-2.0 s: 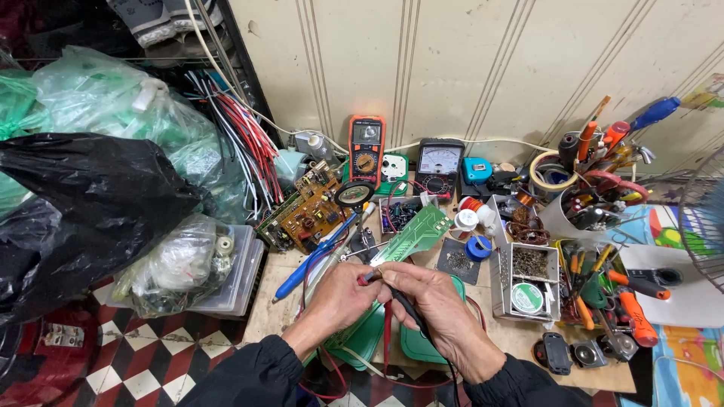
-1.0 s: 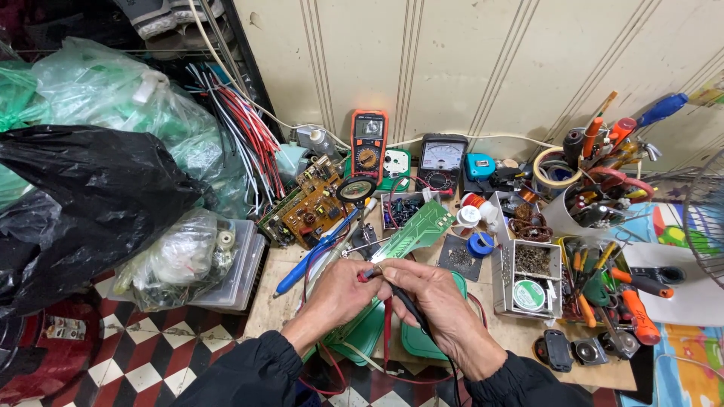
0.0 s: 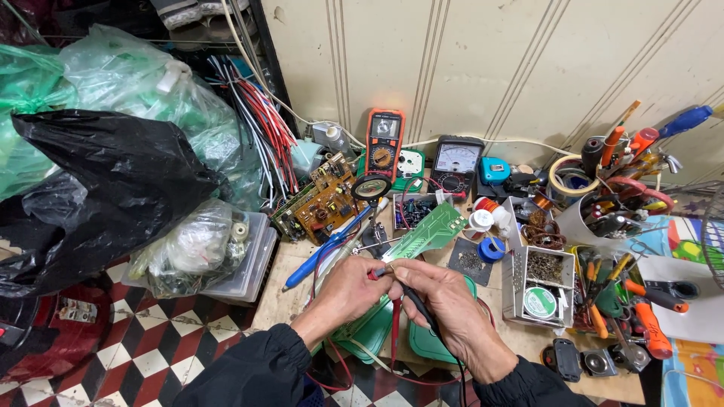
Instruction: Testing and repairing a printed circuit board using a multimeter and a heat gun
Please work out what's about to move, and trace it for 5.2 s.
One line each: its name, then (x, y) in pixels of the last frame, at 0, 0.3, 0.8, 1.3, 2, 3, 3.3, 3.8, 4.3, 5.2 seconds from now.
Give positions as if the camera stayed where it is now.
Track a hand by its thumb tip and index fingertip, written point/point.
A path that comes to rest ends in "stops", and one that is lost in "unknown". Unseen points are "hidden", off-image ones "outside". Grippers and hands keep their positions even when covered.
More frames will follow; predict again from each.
red test probe: (396, 318) (397, 318) (397, 318) (397, 318) (396, 318) (389, 295) (393, 293) (392, 291) (420, 256) (410, 263)
black test probe: (416, 302) (417, 302) (418, 302) (418, 302) (418, 301) (451, 295) (457, 292) (400, 323) (418, 276) (406, 283)
pair of multimeter probes with leads: (378, 274) (378, 273) (378, 274) (378, 275) (378, 275) (350, 254) (341, 259) (352, 276) (360, 280) (360, 284)
left hand: (389, 283)/(393, 292) (391, 283)/(394, 291) (391, 283)/(394, 291) (389, 283)/(395, 286) (389, 283)/(393, 281) (379, 256)/(383, 262) (374, 249)/(376, 249) (377, 252)/(379, 252) (376, 257)/(383, 252) (381, 259)/(388, 255)
right hand: (403, 271)/(388, 265) (403, 270)/(388, 267) (403, 271)/(388, 267) (403, 271)/(389, 268) (405, 271)/(390, 268) (439, 269)/(419, 254) (432, 256)/(428, 259) (388, 299)/(378, 301) (407, 272)/(402, 280) (396, 290)/(392, 280)

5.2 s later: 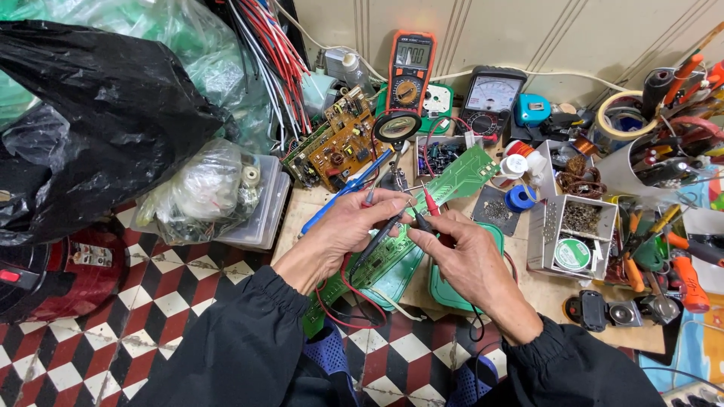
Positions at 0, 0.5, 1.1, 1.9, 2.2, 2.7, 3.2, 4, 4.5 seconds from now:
red test probe: (432, 207) (429, 212) (427, 211) (425, 214) (427, 211) (426, 211) (451, 192) (429, 201) (438, 245)
black test probe: (428, 228) (422, 231) (421, 232) (410, 220) (413, 219) (412, 219) (405, 231) (403, 244) (404, 250)
pair of multimeter probes with leads: (377, 228) (373, 229) (373, 206) (360, 210) (359, 204) (360, 203) (355, 192) (378, 208) (383, 210)
left hand: (401, 203)/(407, 198) (406, 203)/(407, 203) (405, 210)/(408, 212) (391, 197)/(395, 200) (395, 206)/(395, 197) (396, 203)/(399, 198) (386, 195)/(389, 202) (399, 213)/(401, 216) (402, 216)/(403, 218)
right hand: (416, 235)/(412, 225) (413, 235)/(408, 228) (408, 243)/(405, 236) (415, 238)/(412, 224) (417, 236)/(412, 221) (417, 236)/(411, 223) (436, 216)/(428, 220) (433, 199)/(434, 188) (425, 206)/(412, 196)

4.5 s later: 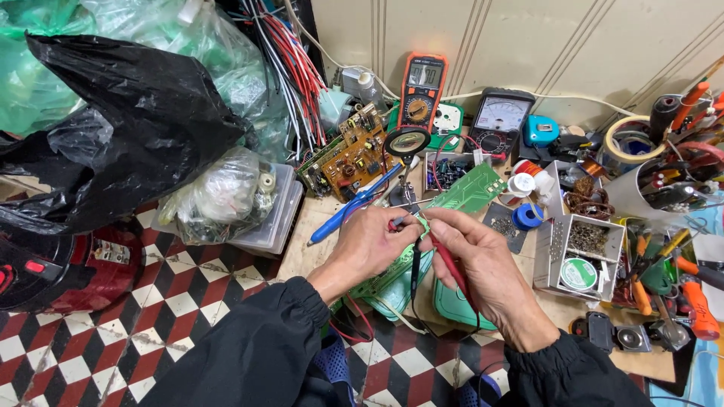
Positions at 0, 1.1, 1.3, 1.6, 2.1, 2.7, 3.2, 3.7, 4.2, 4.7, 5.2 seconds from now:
red test probe: (449, 262) (440, 261) (440, 262) (441, 264) (441, 264) (440, 265) (441, 267) (442, 265) (464, 269) (476, 213) (463, 220)
black test probe: (415, 266) (409, 273) (409, 273) (410, 274) (410, 274) (409, 275) (411, 275) (412, 273) (416, 254) (420, 248) (433, 238)
pair of multimeter probes with leads: (396, 225) (400, 229) (400, 230) (400, 231) (401, 232) (399, 231) (400, 231) (400, 231) (378, 210) (367, 238) (383, 237)
left hand: (414, 231)/(416, 234) (410, 235)/(416, 240) (410, 237)/(414, 240) (411, 238)/(412, 240) (410, 239)/(415, 238) (412, 240)/(412, 239) (413, 238)/(413, 238) (414, 238)/(413, 238) (406, 221)/(412, 222) (404, 211)/(408, 210) (416, 200)/(416, 202)
right hand: (438, 223)/(425, 213) (430, 232)/(415, 220) (431, 233)/(416, 222) (430, 232)/(415, 222) (430, 233)/(415, 223) (431, 233)/(416, 223) (431, 234)/(416, 224) (432, 233)/(416, 223) (448, 228)/(440, 220) (477, 219)/(468, 196) (423, 255)/(418, 233)

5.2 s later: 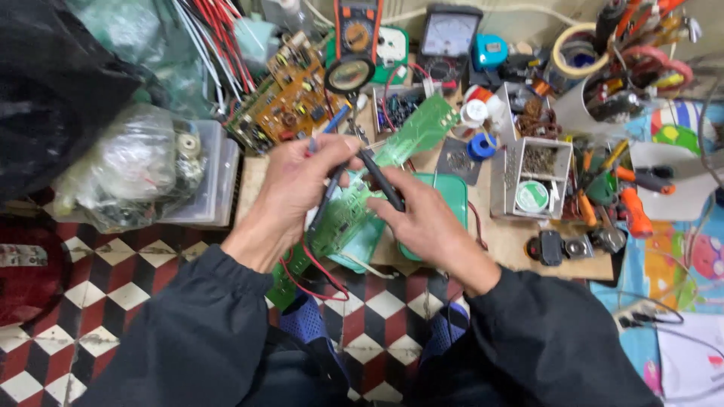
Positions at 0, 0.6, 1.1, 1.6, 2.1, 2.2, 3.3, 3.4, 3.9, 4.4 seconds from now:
red test probe: (411, 159) (395, 171) (381, 174) (382, 173) (384, 172) (383, 172) (372, 206) (371, 205) (380, 209) (396, 209)
black test probe: (382, 183) (427, 168) (415, 174) (415, 172) (417, 171) (416, 171) (401, 155) (397, 171) (407, 191) (414, 186)
pair of multimeter probes with leads: (326, 190) (337, 197) (338, 195) (336, 195) (331, 172) (330, 172) (332, 167) (335, 167) (323, 160) (330, 195)
left hand: (356, 143)/(358, 146) (356, 159)/(364, 154) (358, 154)/(366, 155) (365, 160)/(367, 153) (368, 161)/(364, 149) (369, 160)/(364, 149) (359, 172)/(364, 169) (360, 174)/(364, 174) (358, 165)/(363, 155) (360, 161)/(366, 152)
right hand: (374, 204)/(366, 180) (401, 175)/(394, 165) (391, 180)/(380, 174) (391, 178)/(380, 169) (393, 179)/(383, 171) (394, 179)/(382, 170) (415, 158)/(389, 155) (402, 171)/(384, 162) (380, 190)/(382, 186) (384, 180)/(388, 175)

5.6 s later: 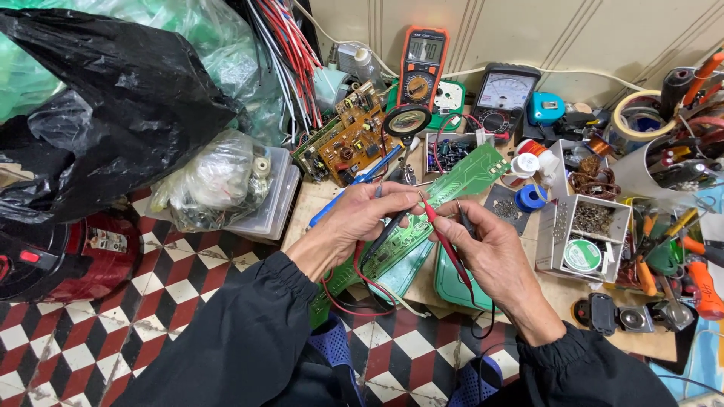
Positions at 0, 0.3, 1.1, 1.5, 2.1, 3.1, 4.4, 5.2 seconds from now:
red test probe: (448, 243) (445, 242) (428, 255) (429, 268) stops
black test probe: (468, 226) (468, 224) (466, 251) (458, 255) stops
pair of multimeter probes with leads: (385, 227) (383, 228) (388, 204) (406, 216) (412, 217) stops
left hand: (412, 200)/(417, 193) (416, 201)/(419, 194) (417, 218)/(422, 210) (425, 228)/(427, 233) (425, 230)/(432, 229) (424, 231)/(428, 244) (425, 232)/(434, 236) (425, 231)/(430, 242)
right hand: (437, 219)/(436, 212) (435, 220)/(434, 213) (451, 211)/(437, 194) (442, 216)/(425, 197) (444, 220)/(428, 202) (449, 222)/(429, 211) stops

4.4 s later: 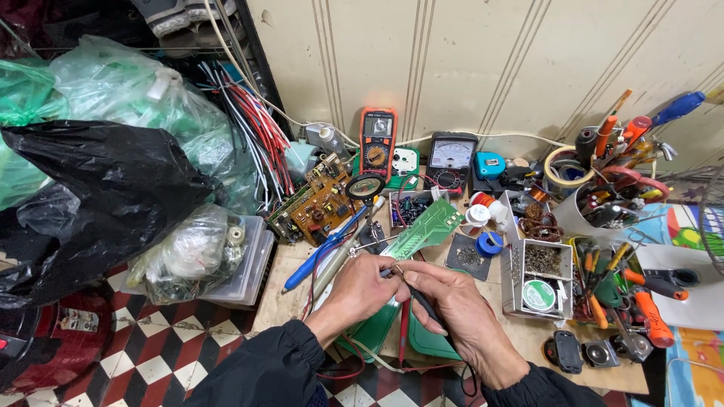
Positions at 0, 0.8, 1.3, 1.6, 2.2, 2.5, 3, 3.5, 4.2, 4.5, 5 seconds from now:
red test probe: (405, 320) (404, 321) (404, 321) (402, 321) (404, 323) (405, 323) (405, 323) (405, 323) (405, 312) (410, 303) hidden
black test probe: (424, 303) (424, 304) (423, 303) (422, 303) (424, 305) (425, 305) (426, 306) (426, 306) (457, 315) (422, 296) hidden
pair of multimeter probes with leads: (386, 272) (387, 272) (386, 272) (385, 272) (386, 273) (386, 274) (386, 274) (386, 274) (375, 267) (364, 257) (337, 270)
left hand: (395, 286)/(405, 289) (395, 285)/(401, 295) (396, 284)/(401, 295) (395, 285)/(401, 296) (393, 285)/(401, 295) (394, 286)/(401, 296) (394, 285)/(404, 291) (395, 286)/(405, 292) (397, 275)/(403, 276) (389, 265)/(395, 260) (320, 224)/(326, 225)
right hand: (412, 273)/(393, 264) (413, 274)/(394, 265) (412, 273)/(393, 264) (412, 273)/(393, 264) (411, 274)/(391, 264) (411, 274)/(392, 266) (413, 275)/(392, 266) (412, 276)/(392, 266) (436, 262)/(425, 253) (398, 299)/(391, 287) (485, 284)/(499, 268)

